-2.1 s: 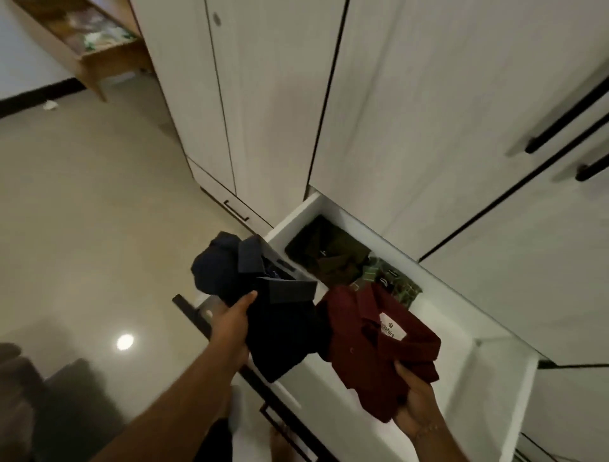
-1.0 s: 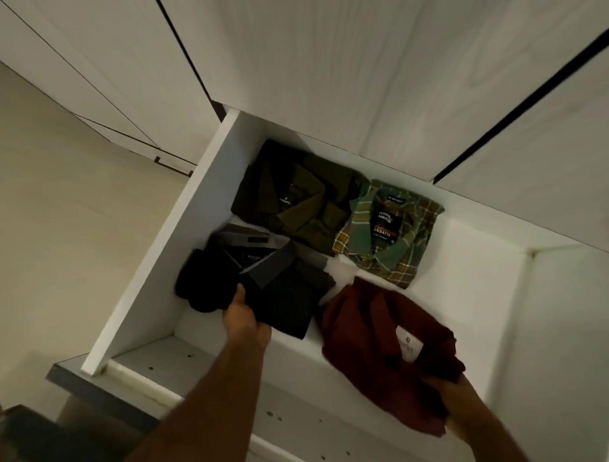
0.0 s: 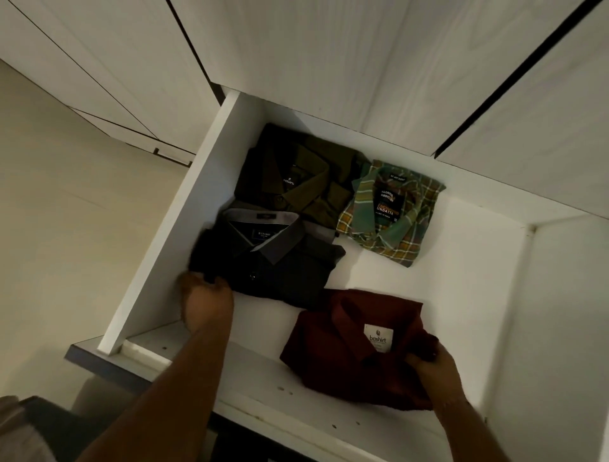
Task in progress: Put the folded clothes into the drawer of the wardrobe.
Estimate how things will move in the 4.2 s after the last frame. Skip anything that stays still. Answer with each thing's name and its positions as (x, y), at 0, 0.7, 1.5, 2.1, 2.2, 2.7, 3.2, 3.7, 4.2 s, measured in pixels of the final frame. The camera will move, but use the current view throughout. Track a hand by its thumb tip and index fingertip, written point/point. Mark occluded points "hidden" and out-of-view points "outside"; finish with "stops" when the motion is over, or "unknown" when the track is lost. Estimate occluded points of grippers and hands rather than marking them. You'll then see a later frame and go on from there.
dark shirt with grey collar: (268, 259) (275, 259) (271, 257) (271, 267) (269, 267) (268, 268) (253, 266) stops
maroon shirt: (360, 348) (347, 350) (368, 345) (393, 315) (394, 313) (391, 315) (372, 329) stops
left hand: (222, 279)/(212, 281) (258, 289)/(280, 228) (272, 294)/(274, 231) (286, 260)/(254, 225) (286, 259)/(242, 230) (283, 288)/(260, 231) (208, 334)/(170, 279) outside outside
right hand: (400, 355)/(415, 344) (339, 382)/(369, 323) (356, 373)/(376, 312) (364, 337)/(386, 277) (361, 332)/(383, 275) (360, 334)/(381, 274) (222, 351)/(234, 286) outside outside

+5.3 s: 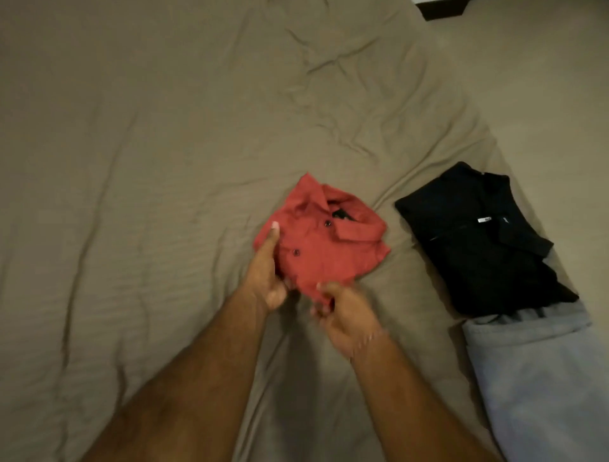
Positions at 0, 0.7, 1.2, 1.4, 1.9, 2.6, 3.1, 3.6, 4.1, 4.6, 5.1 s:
coral red shirt: (324, 238) outside hidden hidden hidden hidden hidden hidden hidden hidden hidden
left hand: (286, 230)/(304, 237) outside unknown
right hand: (315, 293)/(319, 283) outside unknown

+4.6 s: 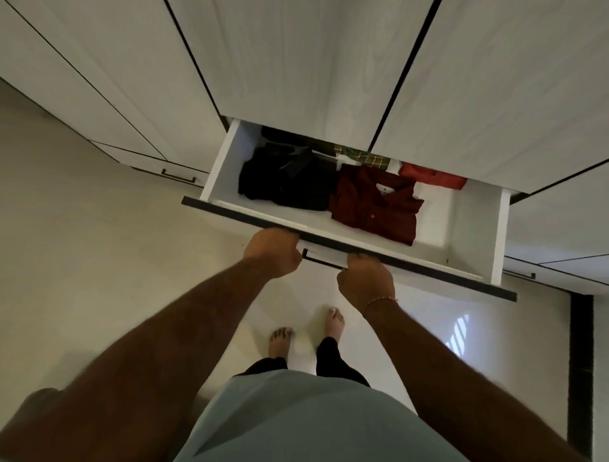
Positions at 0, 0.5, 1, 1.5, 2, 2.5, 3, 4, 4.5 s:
white drawer with black handle: (352, 214) (364, 183) (362, 176) (356, 173) stops
white drawer with black handle: hidden hidden (339, 186) (339, 186) (343, 201) (343, 232) (325, 251) stops
left hand: (296, 249)/(292, 244) (316, 209)/(322, 179) (312, 188)/(325, 157) (321, 210)/(326, 188) (332, 223)/(341, 199) (317, 265)/(320, 258) (289, 293)/(297, 267) outside outside
right hand: (347, 271)/(350, 261) (357, 217)/(372, 192) (357, 190)/(379, 169) (348, 231)/(354, 205) (337, 223)/(345, 206) (327, 285)/(336, 275) (324, 290)/(335, 276) outside outside

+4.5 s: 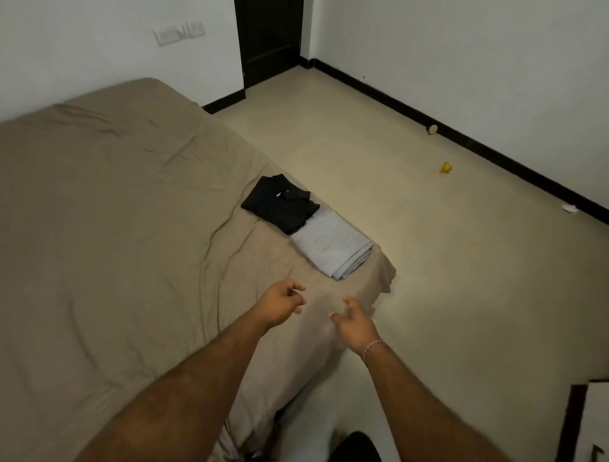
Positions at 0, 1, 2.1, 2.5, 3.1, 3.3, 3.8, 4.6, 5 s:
folded light grey garment: (332, 242) (329, 244) (373, 342) outside outside outside outside hidden hidden
left hand: (298, 298)/(304, 290) (318, 246)/(312, 249) (354, 311)/(349, 309) outside outside outside outside outside outside
right hand: (331, 314)/(342, 298) (343, 235)/(351, 232) (389, 357)/(397, 354) outside outside outside outside outside outside

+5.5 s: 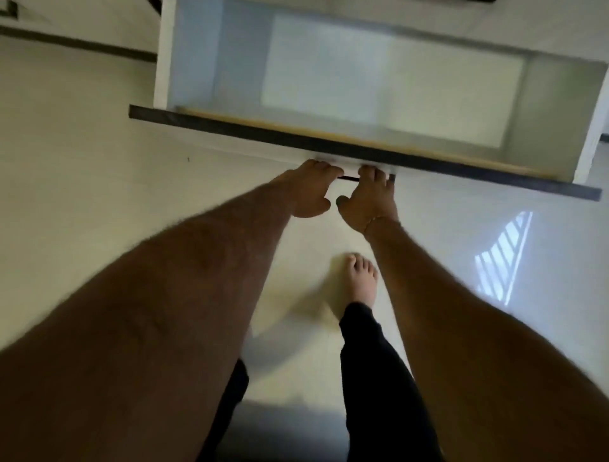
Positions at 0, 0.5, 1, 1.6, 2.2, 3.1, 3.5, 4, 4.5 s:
black zip-neck shirt: outside outside outside outside outside (171, 208) (311, 155) (316, 161) (316, 161)
white drawer with black handle: (371, 110) (322, 163) (322, 163) (322, 163) (322, 163) (322, 163) (322, 163) (352, 177) (378, 89)
left hand: (322, 202)/(335, 168) (182, 343)/(197, 268) outside outside outside (100, 251)/(100, 229) (255, 194)/(251, 191) (263, 299)/(281, 271) (294, 167)/(282, 111)
right hand: (340, 201)/(365, 172) (232, 334)/(265, 266) outside outside outside (235, 245)/(245, 212) (364, 183)/(394, 172) (303, 307)/(299, 272) (331, 147)/(351, 127)

